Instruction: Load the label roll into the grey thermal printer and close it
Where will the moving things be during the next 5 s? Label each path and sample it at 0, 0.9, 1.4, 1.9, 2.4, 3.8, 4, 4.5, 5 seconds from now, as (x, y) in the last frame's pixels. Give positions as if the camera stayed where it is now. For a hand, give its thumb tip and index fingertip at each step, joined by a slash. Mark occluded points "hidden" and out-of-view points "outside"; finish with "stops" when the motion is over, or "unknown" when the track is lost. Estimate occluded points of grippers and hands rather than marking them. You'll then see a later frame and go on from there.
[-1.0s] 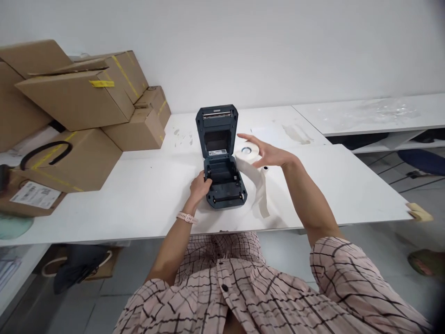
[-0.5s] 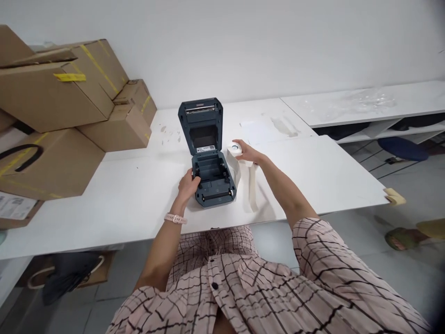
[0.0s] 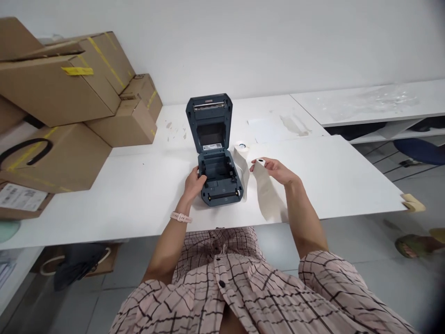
grey thermal printer with hinged lid: (216, 161) (216, 161) (216, 161) (216, 161) (216, 159) (219, 173) (219, 174) (218, 174) (220, 170)
small white paper roll with black core: (244, 169) (215, 174) stops
left hand: (204, 177)/(203, 166) (208, 175)/(203, 166) (208, 173)/(204, 167) (209, 174)/(197, 166) (222, 195)/(198, 178) (218, 209)/(219, 220) (228, 206)/(224, 217) (201, 199)/(199, 190) (196, 177)/(194, 167)

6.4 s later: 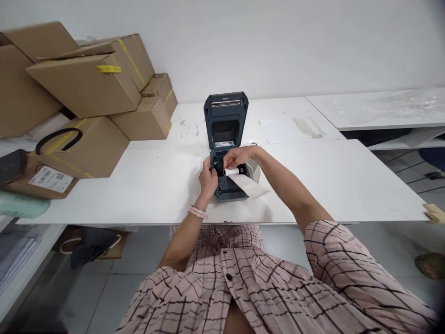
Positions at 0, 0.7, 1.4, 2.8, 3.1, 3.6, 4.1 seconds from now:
large white label roll: (254, 148) (254, 148) (254, 148) (226, 165) stops
small white paper roll with black core: (232, 171) (288, 178) (275, 167) stops
left hand: (215, 170)/(211, 156) (214, 169)/(211, 157) (213, 169)/(210, 155) (214, 170)/(210, 155) (214, 168)/(211, 156) (215, 166)/(211, 157) (230, 185)/(212, 171)
right hand: (228, 172)/(226, 170) (289, 185)/(275, 178) (276, 158)/(269, 145) (226, 173)/(219, 161) (230, 195)/(223, 183) (227, 194)/(223, 183) (250, 118)/(249, 102)

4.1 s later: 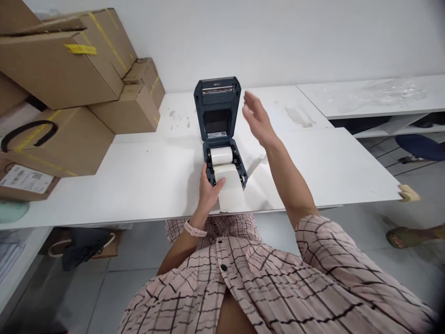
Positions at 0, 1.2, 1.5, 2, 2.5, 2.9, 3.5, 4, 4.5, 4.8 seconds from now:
grey thermal printer with hinged lid: (221, 147) (225, 159) (225, 159) (225, 162) (224, 160) (225, 161) (224, 148) (221, 146) stops
large white label roll: (221, 156) (221, 156) (221, 156) (221, 156) (221, 156) (221, 156) (221, 156) (221, 156) (224, 153) (258, 132)
left hand: (224, 177)/(206, 163) (215, 172)/(202, 162) (213, 177)/(203, 168) (233, 194)/(227, 202) (208, 179)/(203, 170) (211, 183)/(204, 169) (205, 156)/(194, 146) (209, 164)/(207, 160) stops
right hand: (243, 106)/(241, 90) (238, 166)/(231, 158) (238, 166)/(232, 160) (238, 166)/(233, 160) (224, 177)/(222, 168) (244, 175)/(244, 162) (236, 121)/(246, 92) (219, 133)/(215, 117) (224, 166)/(205, 141) (256, 143)/(248, 108)

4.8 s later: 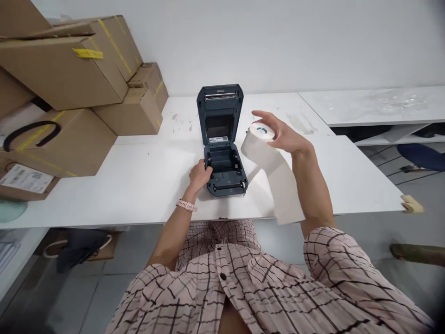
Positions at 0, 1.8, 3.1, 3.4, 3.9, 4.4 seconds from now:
grey thermal printer with hinged lid: (222, 151) (222, 151) (222, 151) (222, 151) (223, 152) (225, 166)
large white label roll: (259, 138) (250, 148) stops
left hand: (208, 168)/(208, 163) (210, 168)/(208, 161) (217, 165)/(209, 158) (217, 165)/(209, 159) (226, 191)/(209, 176) (206, 179)/(198, 170)

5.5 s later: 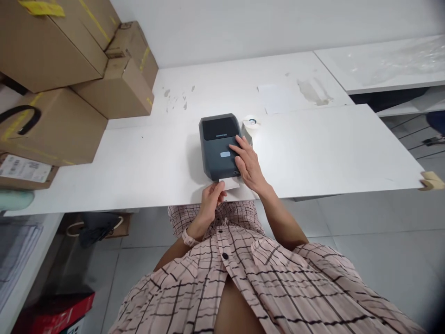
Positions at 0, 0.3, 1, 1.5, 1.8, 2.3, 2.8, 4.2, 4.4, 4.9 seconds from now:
grey thermal printer with hinged lid: (221, 147) (220, 148) (223, 143) (217, 134) stops
large white label roll: (251, 126) (251, 126) (251, 126) (251, 126) (251, 126) (251, 126) (251, 126) (218, 137) (216, 139) (218, 144)
small white paper roll with black core: (218, 149) (218, 149) (218, 149) (218, 149) (218, 149) (217, 150) (287, 141) hidden hidden (277, 142)
left hand: (225, 183)/(223, 195) (229, 182)/(224, 194) (194, 144)/(190, 128) (213, 148)/(202, 134) (213, 148)/(202, 133) (206, 150)/(196, 132) stops
right hand: (237, 159)/(228, 147) (234, 160)/(225, 150) (250, 138)/(246, 113) (226, 52)/(236, 32) (220, 117)/(215, 118) (223, 151)/(213, 149) (283, 150)/(278, 142) (223, 149)/(212, 131) (218, 151)/(210, 137) (216, 153)/(207, 139)

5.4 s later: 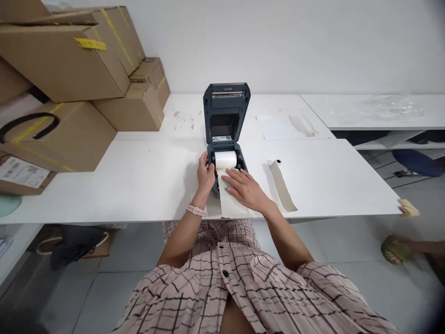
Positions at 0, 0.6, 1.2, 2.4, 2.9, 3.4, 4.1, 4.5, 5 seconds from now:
grey thermal printer with hinged lid: (226, 149) (226, 149) (230, 154) (229, 164) (229, 165) (231, 169) (231, 167) (234, 157) (226, 149)
left hand: (213, 162)/(206, 151) (215, 162)/(209, 155) (206, 178)/(198, 170) (222, 180)/(212, 169) (235, 199)/(231, 206) (209, 192)/(207, 190) (208, 182)/(208, 170) (207, 150)/(205, 137) (213, 166)/(209, 159)
right hand: (227, 189)/(219, 177) (235, 187)/(228, 175) (267, 106)/(242, 109) (244, 174)/(248, 160) (243, 174)/(248, 160) (229, 183)/(228, 163) (255, 179)/(252, 166) (259, 145)/(256, 128) (236, 103)/(246, 85)

